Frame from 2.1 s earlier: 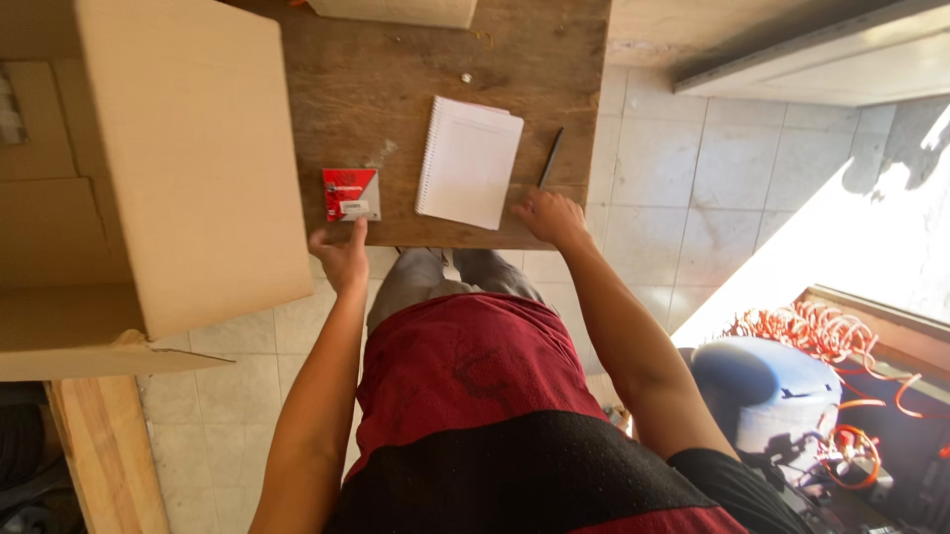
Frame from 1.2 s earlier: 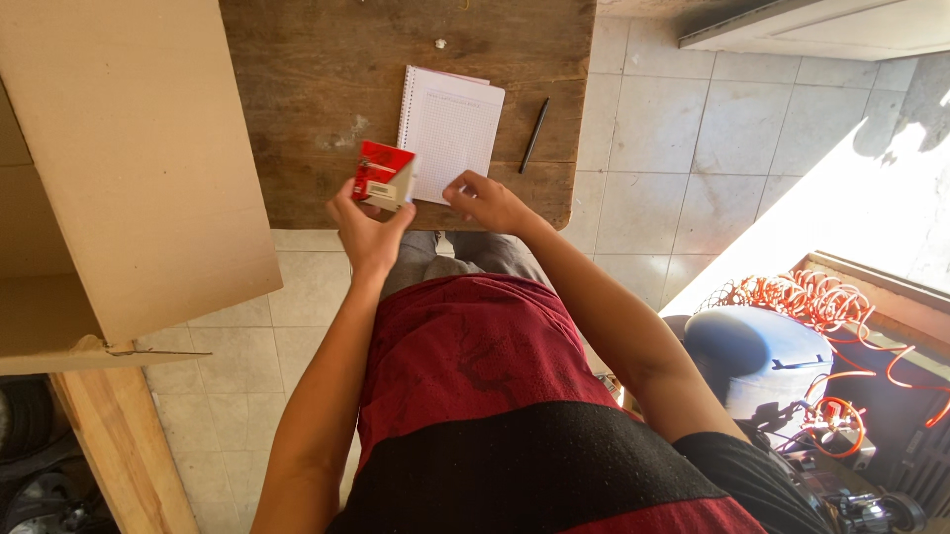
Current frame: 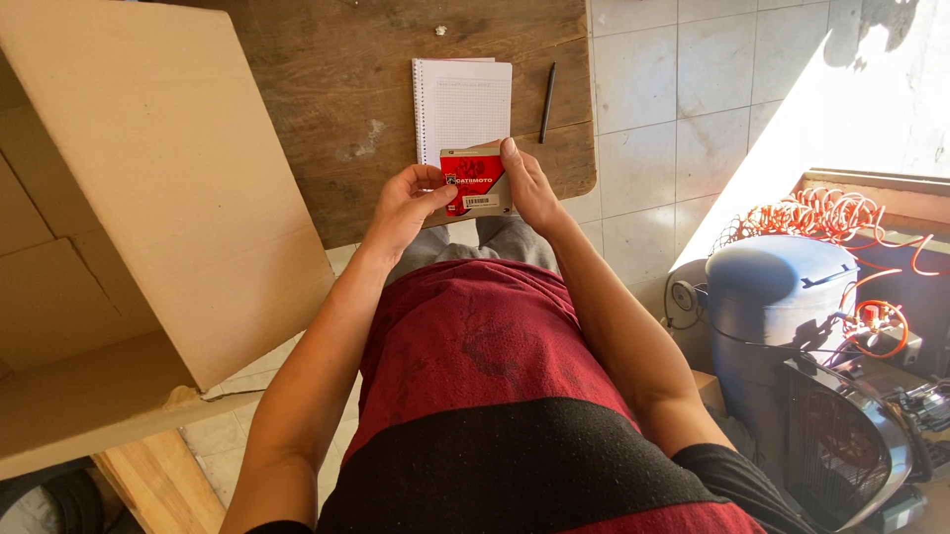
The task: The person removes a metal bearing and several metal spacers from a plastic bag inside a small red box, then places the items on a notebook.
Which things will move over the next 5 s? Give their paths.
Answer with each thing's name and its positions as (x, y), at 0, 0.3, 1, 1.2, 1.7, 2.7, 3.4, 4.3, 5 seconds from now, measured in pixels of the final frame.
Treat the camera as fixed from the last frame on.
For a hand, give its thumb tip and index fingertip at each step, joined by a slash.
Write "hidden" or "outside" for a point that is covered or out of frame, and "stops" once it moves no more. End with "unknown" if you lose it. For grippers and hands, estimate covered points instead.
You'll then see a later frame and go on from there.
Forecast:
small red and grey box: (475, 182) (486, 169) (491, 159) (480, 173) (470, 177) (485, 178) (492, 180) (518, 170) (503, 126)
white spiral notebook: (463, 125) (463, 125) (463, 125) (463, 125) (463, 125) (463, 125) (463, 140) (461, 159) (471, 163)
left hand: (461, 187)/(446, 174) (463, 169)/(453, 162) (476, 170)/(456, 161) (467, 180)/(445, 169) (450, 173)/(435, 173) (469, 183)/(450, 176) (448, 187)/(426, 174) (431, 184)/(416, 176) (468, 132)/(459, 125)
right hand: (501, 134)/(470, 170) (511, 121)/(474, 145) (504, 101)/(482, 116) (498, 120)/(476, 132) (487, 156)/(480, 161) (488, 149)/(488, 160) (484, 157)/(498, 171) (510, 145)/(516, 163) (562, 81)/(518, 106)

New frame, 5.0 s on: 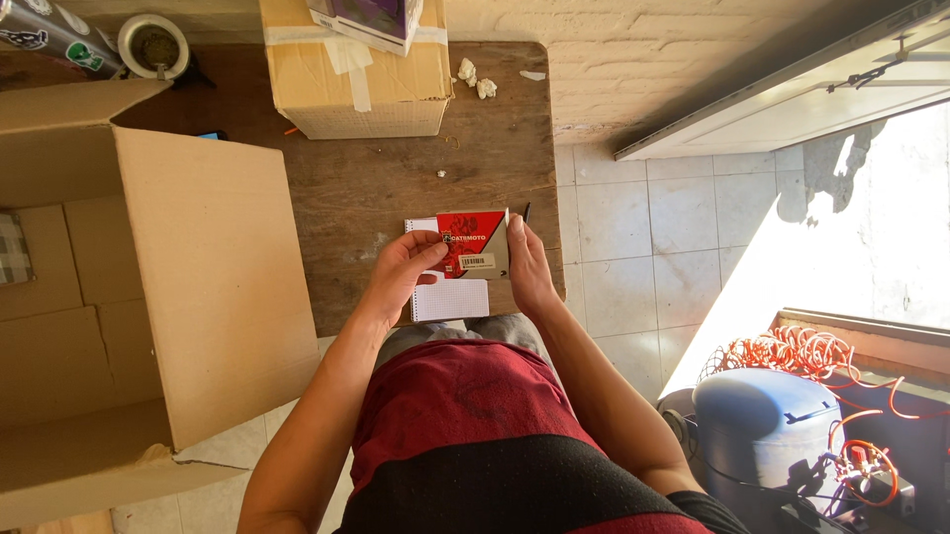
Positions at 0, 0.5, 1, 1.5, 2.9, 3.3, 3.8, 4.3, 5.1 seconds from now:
small red and grey box: (473, 245) (477, 247) (481, 245) (482, 252) (505, 229) (505, 230) (497, 235) (495, 240) (483, 249)
left hand: (448, 247)/(442, 242) (446, 249)/(444, 245) (444, 247)/(438, 234) (447, 255)/(427, 238) (337, 243)/(395, 264) (384, 238)/(398, 256) (383, 243)/(398, 283) (428, 272)/(431, 266) (448, 255)/(445, 245)
right hand: (517, 217)/(485, 231) (523, 216)/(489, 231) (529, 218)/(496, 233) (527, 223)/(496, 240) (559, 207)/(522, 216) (558, 210)/(525, 209) (548, 214)/(516, 213) (543, 221)/(512, 221) (515, 220)/(495, 244)

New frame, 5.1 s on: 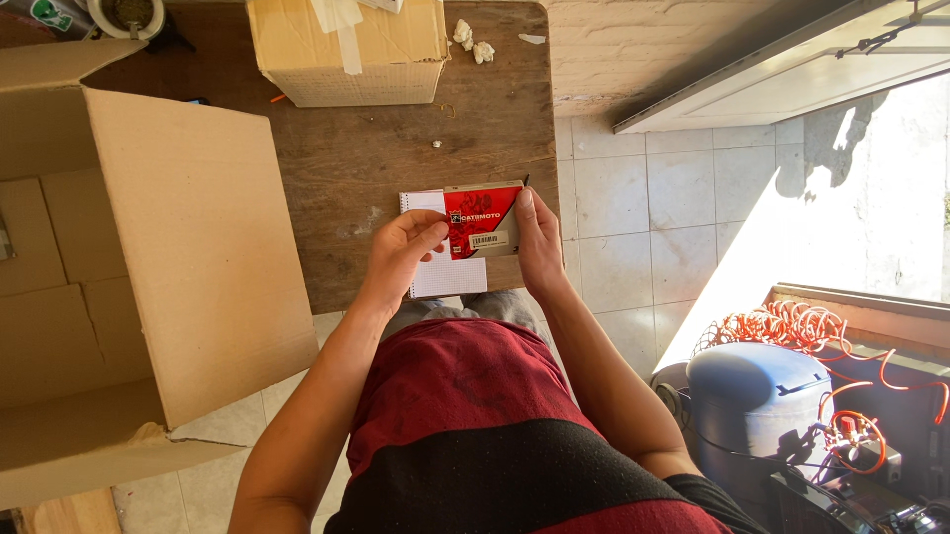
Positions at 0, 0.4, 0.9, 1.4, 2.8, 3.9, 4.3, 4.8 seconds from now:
small red and grey box: (482, 221) (484, 222) (477, 221) (486, 215) (487, 230) (466, 223) (476, 223) (493, 244)
left hand: (445, 227)/(442, 217) (459, 226)/(453, 221) (459, 224)/(450, 219) (437, 211)/(423, 230) (471, 249)/(463, 214) (446, 237)/(451, 216) (455, 254)/(457, 231) (432, 249)/(429, 237)
right hand: (516, 190)/(495, 215) (517, 188)/(502, 214) (518, 187)/(501, 214) (534, 192)/(509, 190) (523, 201)/(505, 211) (486, 229)/(490, 197) (494, 227)/(502, 197) (508, 215)/(498, 215)

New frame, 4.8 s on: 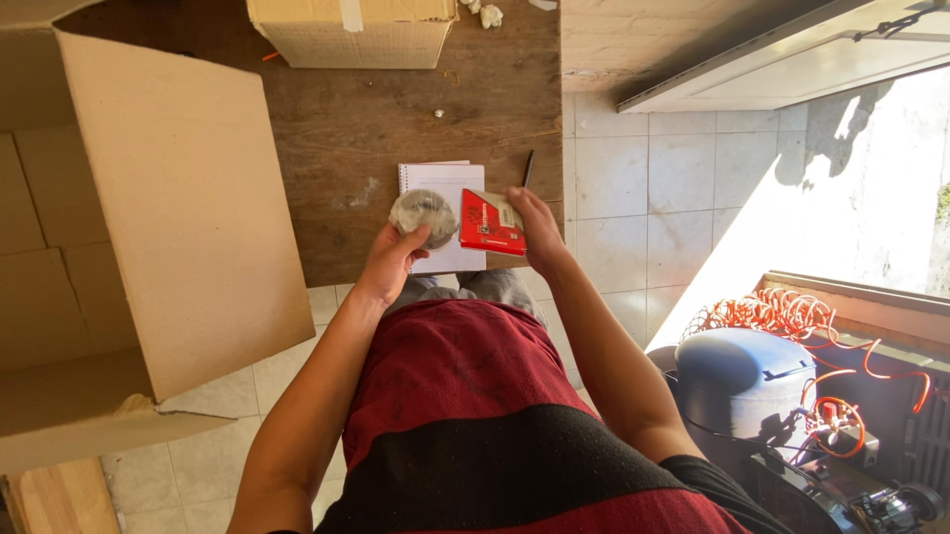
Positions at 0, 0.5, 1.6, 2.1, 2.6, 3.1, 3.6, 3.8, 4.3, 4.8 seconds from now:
small red and grey box: (493, 223) (457, 186) (445, 228) (456, 210) stops
translucent plastic bag: (423, 218) (414, 220) (407, 225) (427, 230) (432, 233) (433, 226) (428, 229) (423, 231) (426, 235) (441, 234)
round metal bearing: (423, 220) (414, 221) (407, 227) (427, 239) (430, 241) (427, 233) (423, 229) (417, 234) (418, 230) (438, 236)
left hand: (430, 225)/(426, 213) (410, 217)/(414, 211) (375, 206)/(402, 209) (432, 229)/(426, 216) (405, 198)/(431, 217) (412, 197)/(432, 201) (412, 193)/(441, 195) (410, 192)/(439, 197) (417, 198)/(440, 206) (425, 199)/(436, 210)
right hand: (509, 193)/(499, 192) (473, 224)/(488, 215) (439, 246)/(445, 216) (441, 234)/(438, 214) (459, 222)/(454, 222) (452, 232)/(468, 225) (460, 237)/(461, 228) (457, 246)/(449, 226) (465, 244)/(457, 220) (450, 230)/(461, 238)

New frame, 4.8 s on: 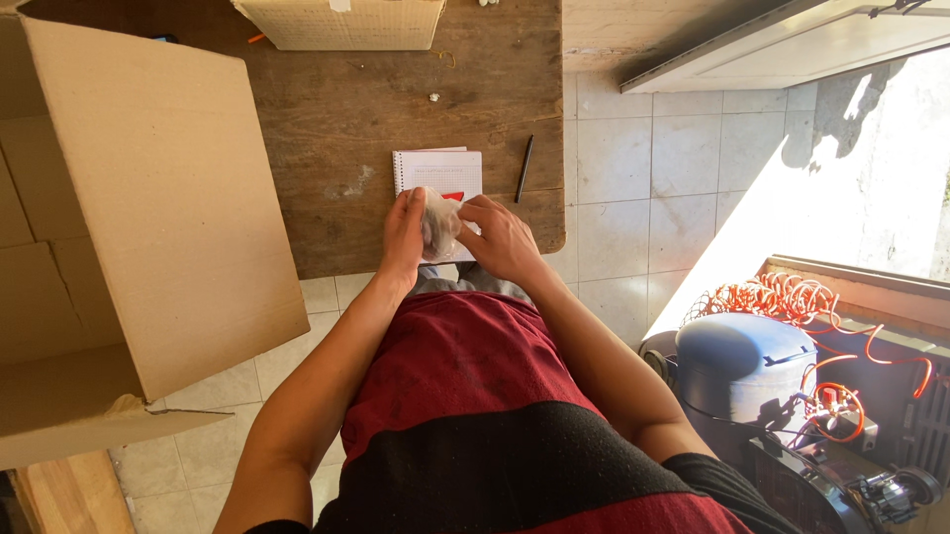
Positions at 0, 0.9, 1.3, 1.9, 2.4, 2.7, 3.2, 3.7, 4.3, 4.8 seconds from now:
translucent plastic bag: (438, 224) (451, 216) (451, 212) (438, 207) (438, 209) (427, 213) (416, 220) (412, 218) (408, 228) (427, 225)
round metal bearing: (435, 227) (452, 222) (453, 219) (452, 217) (465, 217) (471, 211) (480, 208) (509, 191) (529, 185) (516, 203)
left hand: (421, 188)/(432, 199) (423, 187)/(433, 178) (413, 191)/(421, 180) (409, 190)/(405, 175) (405, 193)/(413, 189) (402, 201)/(403, 201) (380, 208)/(381, 212) (371, 208)/(375, 211) (376, 210)/(379, 211) (396, 209)/(393, 205)
right hand: (446, 221)/(458, 229) (447, 234)/(459, 231) (456, 224)/(457, 223) (463, 215)/(464, 216) (472, 212)/(474, 224) (478, 208)/(476, 218) (489, 203)/(486, 216) (523, 182)/(514, 197) (550, 176)/(540, 190) (533, 190)/(527, 205)

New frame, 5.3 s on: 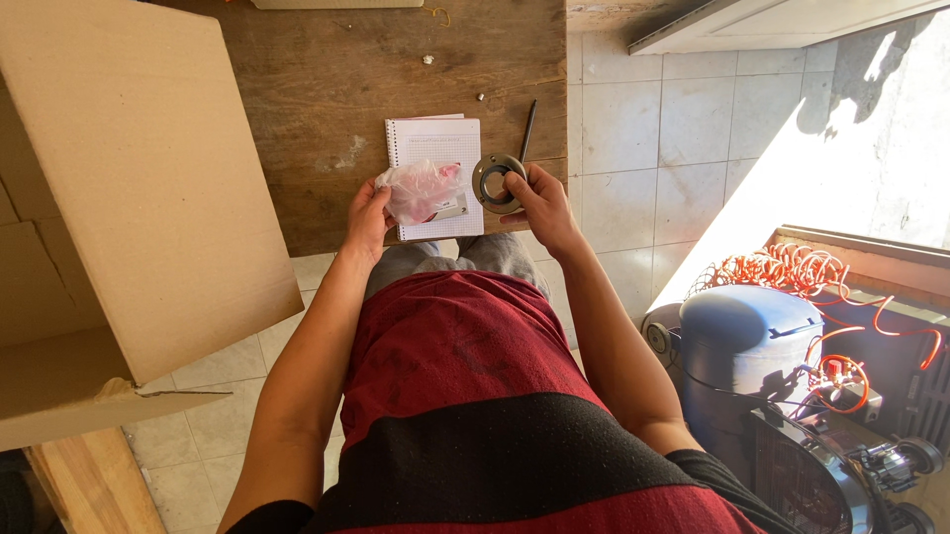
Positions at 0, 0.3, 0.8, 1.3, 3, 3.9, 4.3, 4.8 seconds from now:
round metal bearing: (500, 184) (497, 186) (491, 189) (478, 189) hidden hidden (454, 162) (438, 170)
small metal spacer: (481, 96) (481, 96) (481, 96) (481, 96) (481, 96) hidden hidden (485, 167)
left hand: (386, 184)/(389, 179) (383, 180)/(386, 174) (395, 173)/(393, 168) (409, 168)/(387, 142) unknown
right hand: (507, 171)/(506, 185) (504, 174)/(504, 189) (497, 177)/(496, 191) (480, 179)/(489, 194) (491, 124)/(506, 121) (477, 131)/(484, 125) (482, 149)/(480, 147) (475, 180)/(488, 165)

